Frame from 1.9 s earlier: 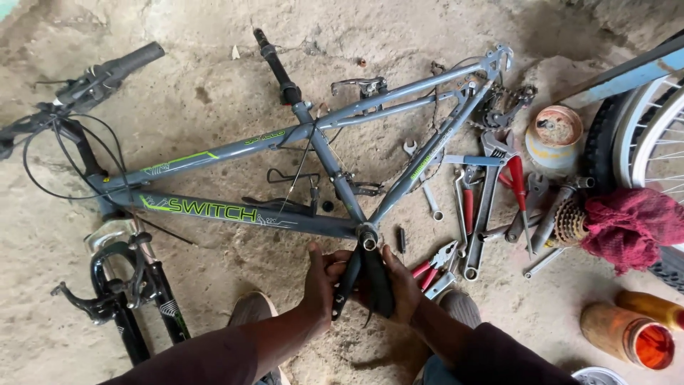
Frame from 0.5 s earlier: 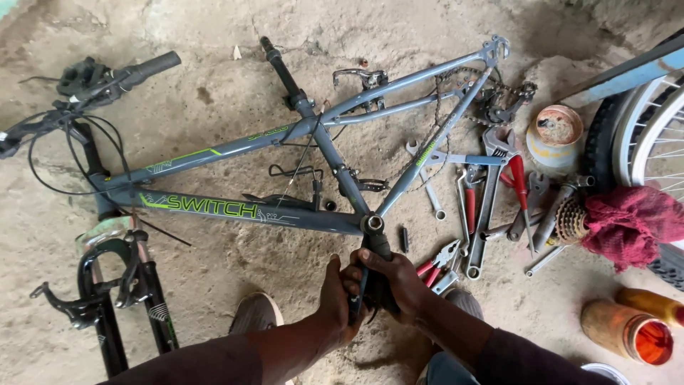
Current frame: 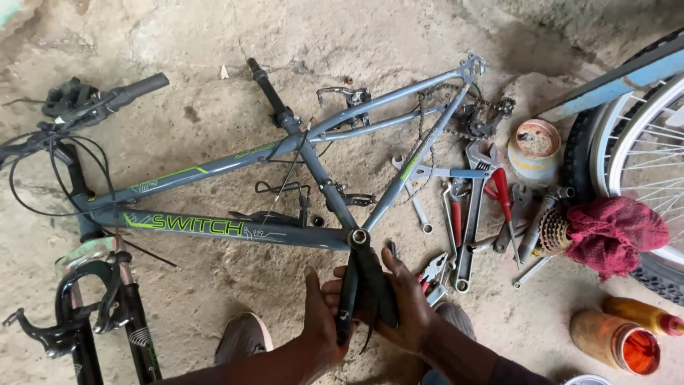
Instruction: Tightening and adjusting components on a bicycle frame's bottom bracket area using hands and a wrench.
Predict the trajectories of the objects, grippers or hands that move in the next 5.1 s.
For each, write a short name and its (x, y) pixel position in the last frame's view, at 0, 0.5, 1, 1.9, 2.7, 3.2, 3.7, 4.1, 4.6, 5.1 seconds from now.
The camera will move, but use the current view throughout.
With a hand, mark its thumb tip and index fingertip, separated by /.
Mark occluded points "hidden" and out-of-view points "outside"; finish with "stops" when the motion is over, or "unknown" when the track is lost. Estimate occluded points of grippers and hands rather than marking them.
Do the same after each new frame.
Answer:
grey and green bicycle frame: (315, 166) (324, 153) (318, 157) (317, 160) (318, 163) (324, 163) (326, 162) (325, 164) (326, 165) (317, 163)
black crank arm: (347, 299) (369, 284) (359, 294) (348, 292) (348, 285) (352, 279) (357, 268) (360, 270) (355, 271) (347, 268)
socket wrench with black wrapped handle: (376, 281) (381, 261) (368, 273) (370, 277) (393, 263) (397, 255) (398, 254) (399, 254) (394, 271) (388, 273)
left hand: (305, 271)/(332, 294) (319, 256)/(356, 280) (321, 258)/(352, 285) (318, 259)/(375, 274) (333, 256)/(364, 299) (345, 258)/(360, 299) (359, 268)/(349, 300) (363, 267)/(354, 304) (356, 273)/(342, 310) (348, 272)/(337, 291)
right hand: (390, 242)/(334, 272) (419, 228)/(359, 257) (396, 239)/(352, 263) (360, 274)/(375, 254) (375, 267)/(381, 253) (382, 263)/(384, 267) (384, 262)/(396, 281) (387, 259)/(399, 281) (380, 271)/(388, 290) (378, 271)/(381, 278)

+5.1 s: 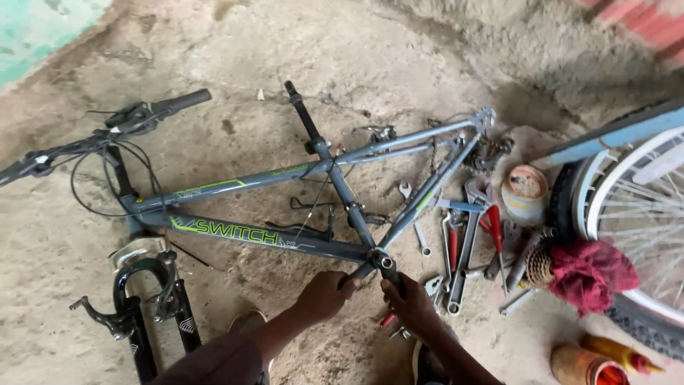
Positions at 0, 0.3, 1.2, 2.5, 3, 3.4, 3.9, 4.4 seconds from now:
grey and green bicycle frame: (338, 182) (331, 184) (256, 221) (324, 192) (324, 193) (314, 198) stops
black crank arm: (356, 277) (355, 277) (330, 287) stops
socket wrench with black wrapped handle: (397, 283) (385, 287) (367, 311) (376, 286) (378, 281) (365, 283) stops
left hand: (356, 281)/(344, 298) (348, 282)/(339, 265) (355, 232)/(346, 236) (374, 259)/(385, 259) (376, 255)/(382, 260) (376, 278)/(367, 264) (379, 276)/(372, 263) (380, 273)/(375, 268)
right hand: (383, 282)/(383, 290) (377, 296)/(382, 297) (379, 231)/(382, 214) (381, 265)/(378, 253) (392, 270)/(387, 245) (371, 265)/(401, 266) (381, 264)/(395, 260) (382, 266)/(387, 258)

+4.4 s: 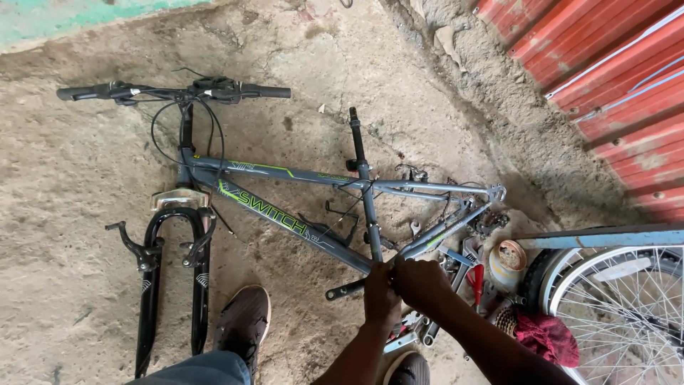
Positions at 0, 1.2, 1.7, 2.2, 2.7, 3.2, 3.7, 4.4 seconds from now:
grey and green bicycle frame: (368, 203) (381, 203) (390, 208) (389, 207) (388, 205) (384, 202) stops
socket wrench with black wrapped handle: (393, 281) (406, 307) (416, 304) (414, 304) stops
left hand: (402, 281)/(400, 276) (407, 277)/(402, 267) (409, 269)/(411, 270) (406, 268)/(409, 263) (405, 274)/(410, 266) (409, 278)/(408, 263) (411, 272)/(409, 262) (414, 269)/(410, 264)

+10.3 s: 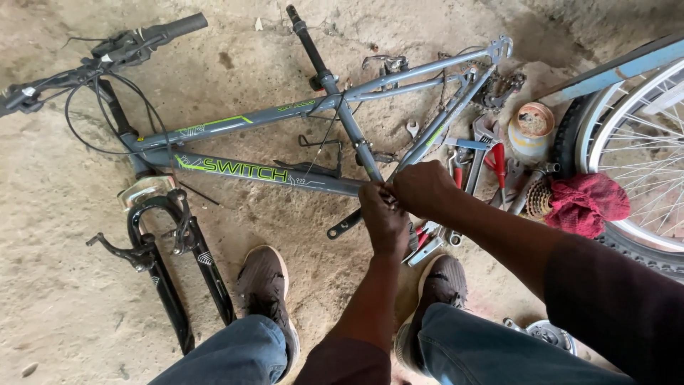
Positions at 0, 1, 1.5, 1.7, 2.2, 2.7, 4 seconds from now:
right hand: (404, 198)/(417, 199) (398, 192)/(419, 196) (399, 198)/(413, 196) (402, 200)/(416, 194) (402, 204)/(416, 196) (401, 194)/(415, 193) (399, 197)/(397, 181)

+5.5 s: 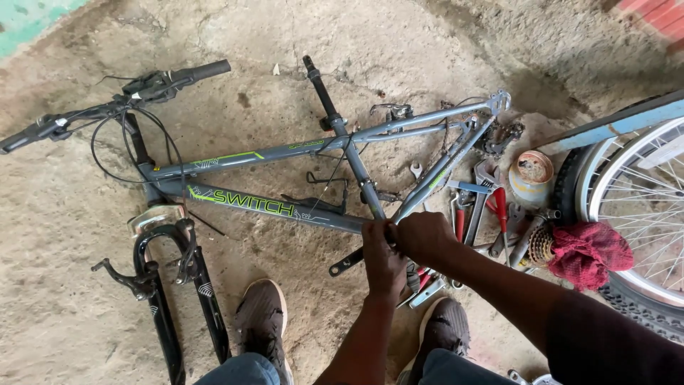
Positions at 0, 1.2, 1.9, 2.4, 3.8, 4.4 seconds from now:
black crank arm: (348, 261) (348, 261) (361, 249) (363, 250) (366, 257) (376, 251)
socket wrench with black wrapped handle: (409, 271) (406, 271) (414, 252) (404, 269) (428, 252) (426, 245)
left hand: (401, 233)/(403, 231) (398, 249)/(386, 227) (400, 239)/(381, 246) (399, 236)/(378, 257) (348, 279)/(323, 269) (364, 265)/(359, 275)
right hand: (405, 239)/(414, 236) (408, 252)/(418, 242) (397, 249)/(406, 260) (399, 249)/(396, 262) (408, 246)/(410, 254) (408, 248)/(405, 257)

